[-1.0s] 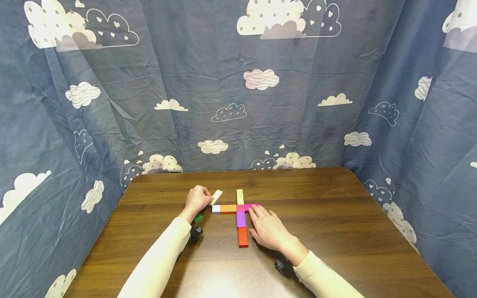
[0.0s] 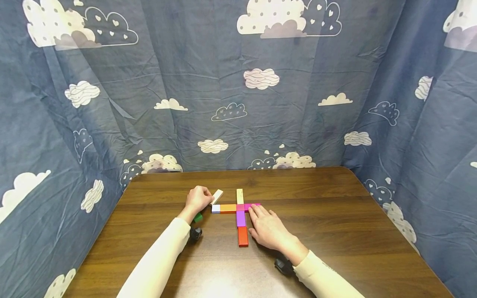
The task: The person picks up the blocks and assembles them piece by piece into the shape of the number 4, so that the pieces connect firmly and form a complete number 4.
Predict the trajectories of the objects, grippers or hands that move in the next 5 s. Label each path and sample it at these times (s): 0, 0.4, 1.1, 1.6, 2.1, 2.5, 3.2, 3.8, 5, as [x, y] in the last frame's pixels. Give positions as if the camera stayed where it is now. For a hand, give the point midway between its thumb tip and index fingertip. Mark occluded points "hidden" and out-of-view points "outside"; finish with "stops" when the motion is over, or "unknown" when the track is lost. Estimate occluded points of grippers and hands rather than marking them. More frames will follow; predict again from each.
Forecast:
left hand: [220, 197] [220, 197] [219, 197] [215, 197] [212, 202] [207, 209] [206, 213] [207, 213] [205, 209]

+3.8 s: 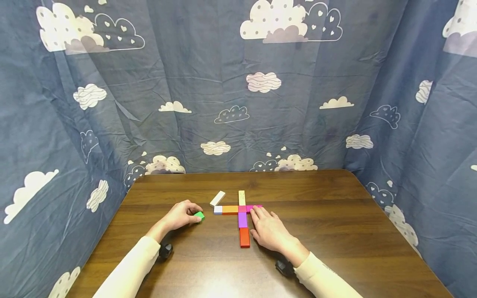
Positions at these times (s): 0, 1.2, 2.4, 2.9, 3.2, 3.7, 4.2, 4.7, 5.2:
small green block: [199, 216] [199, 214] [214, 192] [222, 186] [224, 186] [224, 187] [225, 189] stops
left hand: [209, 214] [207, 210] [219, 188] [227, 183] [229, 183] [229, 184] stops

